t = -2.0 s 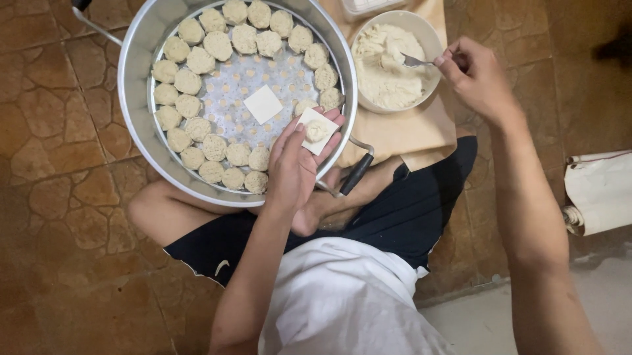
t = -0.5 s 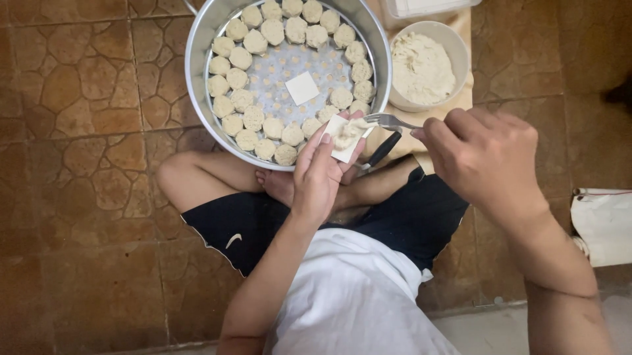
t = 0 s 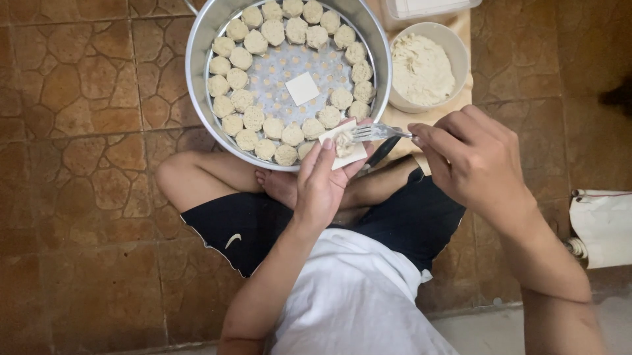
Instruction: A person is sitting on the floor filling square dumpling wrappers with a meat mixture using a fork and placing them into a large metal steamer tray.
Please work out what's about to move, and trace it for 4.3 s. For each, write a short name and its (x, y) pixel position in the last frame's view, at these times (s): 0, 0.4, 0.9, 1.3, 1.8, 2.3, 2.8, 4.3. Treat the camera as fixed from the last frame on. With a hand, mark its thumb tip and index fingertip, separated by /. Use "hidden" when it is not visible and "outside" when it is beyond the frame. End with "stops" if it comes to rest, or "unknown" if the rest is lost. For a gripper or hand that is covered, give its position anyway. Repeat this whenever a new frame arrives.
metal fork: (397, 133) (402, 140) (403, 153) (408, 157) (417, 149) (413, 142) (409, 152) (415, 161)
square dumpling wrapper with filling: (343, 145) (341, 146) (342, 148) (346, 151) (355, 156) (358, 154) (346, 154) (354, 154)
left hand: (332, 140)/(351, 119) (328, 142)/(347, 119) (331, 145)/(350, 120) (331, 140)/(357, 119) (343, 147)/(370, 129) (347, 149)/(372, 121) (331, 143)/(355, 118) (341, 153)/(367, 131)
right hand: (421, 126)/(420, 133) (417, 133)/(423, 135) (426, 144)/(425, 145) (437, 140)/(432, 152) (443, 136)/(437, 148) (442, 146)/(441, 154) (452, 162)/(428, 152) (464, 148)/(435, 153)

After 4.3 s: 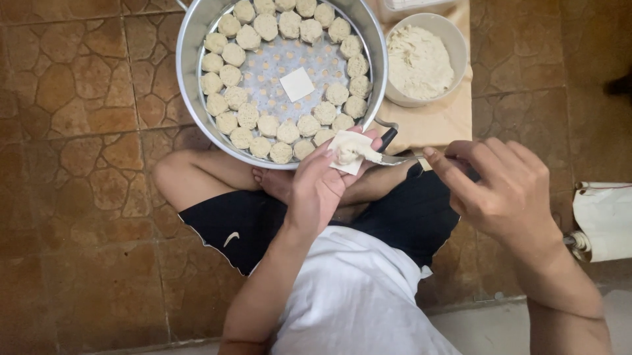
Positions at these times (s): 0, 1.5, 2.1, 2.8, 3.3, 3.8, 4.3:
metal fork: (409, 158) (402, 146) (414, 148) (417, 153) (418, 149) (423, 145) (415, 139)
square dumpling wrapper with filling: (348, 152) (348, 148) (347, 144) (349, 152) (350, 152) (362, 151) (357, 150)
left hand: (333, 152)/(361, 128) (335, 139)/(362, 121) (330, 149)/(355, 122) (335, 145)/(360, 126) (334, 142)/(358, 124) (350, 144)/(371, 128) (342, 144)/(365, 126)
right hand: (459, 145)/(429, 150) (459, 159)/(421, 148) (466, 149)/(440, 140) (459, 142)/(443, 147) (466, 145)/(440, 147) (468, 146)/(437, 146) (466, 151)/(440, 143)

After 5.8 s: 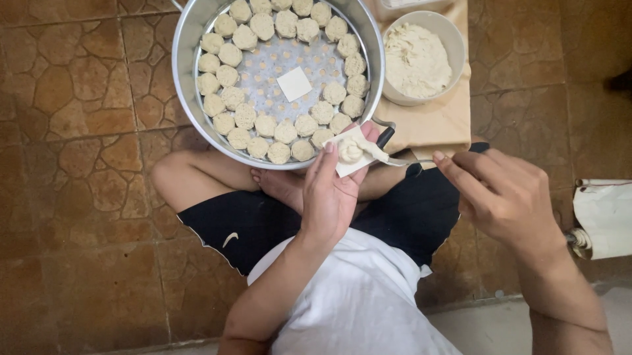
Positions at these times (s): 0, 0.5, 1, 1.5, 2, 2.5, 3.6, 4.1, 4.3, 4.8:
metal fork: (415, 162) (426, 148) (415, 144) (412, 145) (417, 151) (420, 164) (425, 159) (420, 150) (412, 150) (409, 161)
square dumpling wrapper with filling: (350, 151) (360, 153) (362, 154) (360, 152) (354, 157) (358, 158) (360, 160) (365, 156) (361, 153) (347, 154)
left hand: (333, 144)/(356, 124) (344, 147)/(358, 132) (349, 145)/(372, 130) (340, 144)/(365, 125) (335, 144)/(359, 128) (344, 145)/(371, 131) (344, 148)/(367, 128) (354, 151)/(375, 130) (346, 146)/(372, 128) (330, 150)/(354, 127)
right hand: (469, 159)/(438, 157) (468, 149)/(449, 147) (460, 160)/(441, 152) (478, 170)/(438, 153) (480, 167)/(439, 154) (474, 163)/(450, 153) (474, 157)/(448, 159) (481, 168)/(448, 153) (468, 177)/(444, 164) (468, 186)/(431, 169)

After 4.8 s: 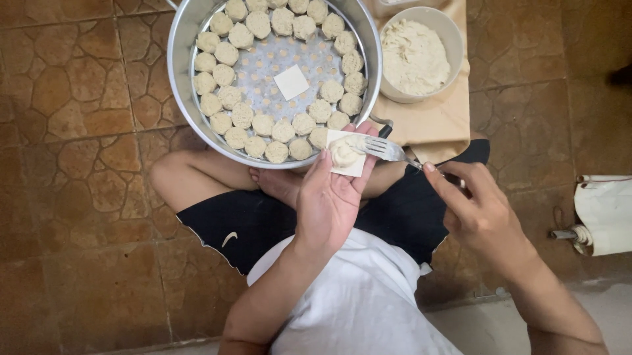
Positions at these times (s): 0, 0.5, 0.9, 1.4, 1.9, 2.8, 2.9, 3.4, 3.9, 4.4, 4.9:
metal fork: (407, 159) (420, 164) (424, 166) (430, 160) (431, 159) (434, 150) (431, 150) (420, 151) (420, 156) (420, 164) (417, 170)
square dumpling wrapper with filling: (345, 153) (348, 156) (355, 156) (361, 155) (361, 156) (369, 158) (368, 157) (365, 156) (355, 155) (354, 159) (353, 162)
left hand: (327, 149)/(352, 125) (327, 153)/(353, 125) (341, 149)/(367, 129) (355, 153)/(367, 128) (354, 153)/(377, 132) (355, 147)/(373, 127) (352, 147)/(371, 130) (348, 144)/(369, 129) (336, 145)/(356, 130) (346, 153)/(368, 131) (345, 152)/(366, 133)
right hand: (467, 184)/(429, 166) (491, 176)/(453, 157) (499, 165)/(458, 161) (486, 158)/(462, 159) (492, 157)/(468, 156) (491, 153)/(466, 153) (499, 164)/(464, 156) (476, 168)/(454, 159) (485, 177)/(452, 161) (480, 174)/(454, 157) (484, 166)/(454, 166)

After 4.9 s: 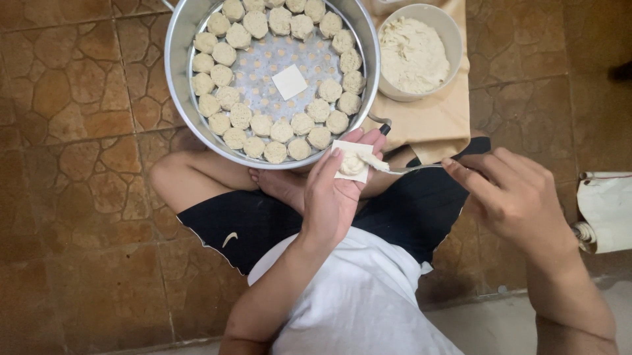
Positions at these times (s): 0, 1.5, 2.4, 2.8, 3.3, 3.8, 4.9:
metal fork: (416, 169) (430, 157) (421, 156) (428, 159) (426, 169) (419, 170) (438, 159)
square dumpling wrapper with filling: (351, 161) (369, 165) (359, 160) (360, 162) (356, 163) (357, 158) (368, 162)
left hand: (342, 151)/(363, 132) (363, 160)/(383, 145) (345, 160)/(367, 136) (346, 150)/(373, 135) (343, 156)/(370, 137) (350, 153)/(369, 131) (358, 155)/(377, 145)
right hand: (483, 164)/(453, 164) (474, 156)/(467, 166) (484, 176)/(452, 158) (498, 174)/(461, 158) (501, 174)/(465, 161) (492, 171)/(455, 163) (497, 161)/(469, 160)

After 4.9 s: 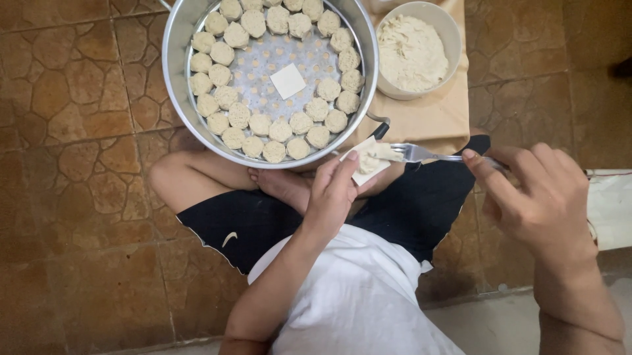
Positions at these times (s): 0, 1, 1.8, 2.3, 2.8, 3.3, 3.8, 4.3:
metal fork: (436, 157) (423, 153) (421, 165) (420, 169) (437, 158) (433, 151) (429, 157) (430, 168)
left hand: (356, 153)/(376, 144) (339, 148)/(363, 129) (356, 151)/(373, 131) (338, 148)/(364, 130) (345, 153)/(370, 133) (352, 150)/(376, 129) (338, 150)/(363, 128) (349, 156)/(378, 140)
right hand: (496, 159)/(468, 158) (492, 177)/(458, 158) (499, 177)/(459, 160) (497, 178)/(458, 164) (500, 162)/(468, 157) (489, 166)/(470, 161) (490, 173)/(466, 161) (505, 168)/(471, 161)

